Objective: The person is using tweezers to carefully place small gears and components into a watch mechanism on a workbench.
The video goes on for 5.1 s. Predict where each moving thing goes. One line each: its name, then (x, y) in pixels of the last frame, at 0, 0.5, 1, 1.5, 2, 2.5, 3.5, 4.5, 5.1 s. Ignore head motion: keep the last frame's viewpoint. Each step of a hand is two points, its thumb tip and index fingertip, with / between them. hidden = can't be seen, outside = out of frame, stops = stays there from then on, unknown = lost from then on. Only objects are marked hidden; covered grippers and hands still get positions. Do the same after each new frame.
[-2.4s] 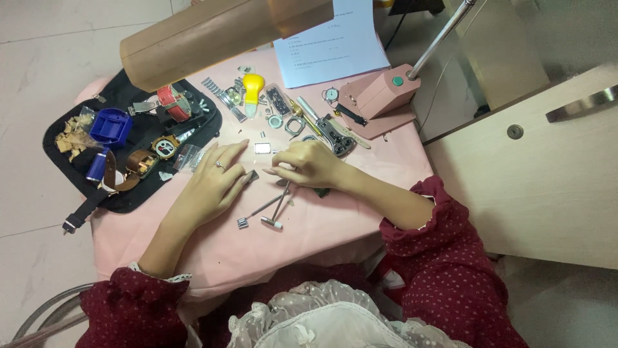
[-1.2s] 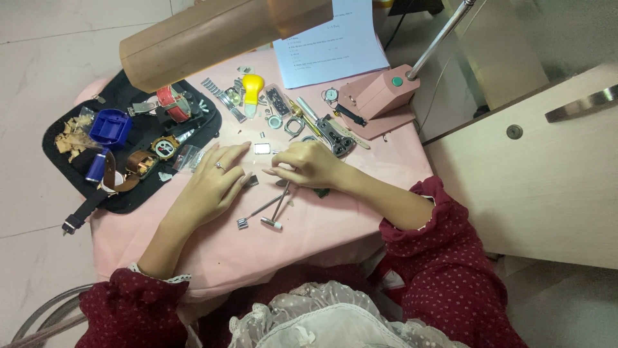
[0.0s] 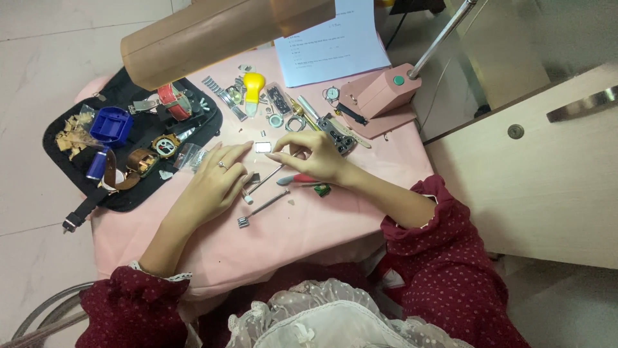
small watchmaker's hammer with white tip: (267, 178) (277, 170) (276, 166) (276, 169) (276, 170) (276, 169) (274, 167) (280, 140) (280, 140)
right hand: (272, 156)/(273, 152) (283, 140)/(285, 141) (285, 138)/(287, 139) (287, 138)/(287, 139) (287, 137)/(285, 137) (287, 137)/(285, 134) (282, 142)/(280, 137) (293, 130)/(297, 126) (293, 131)/(296, 127)

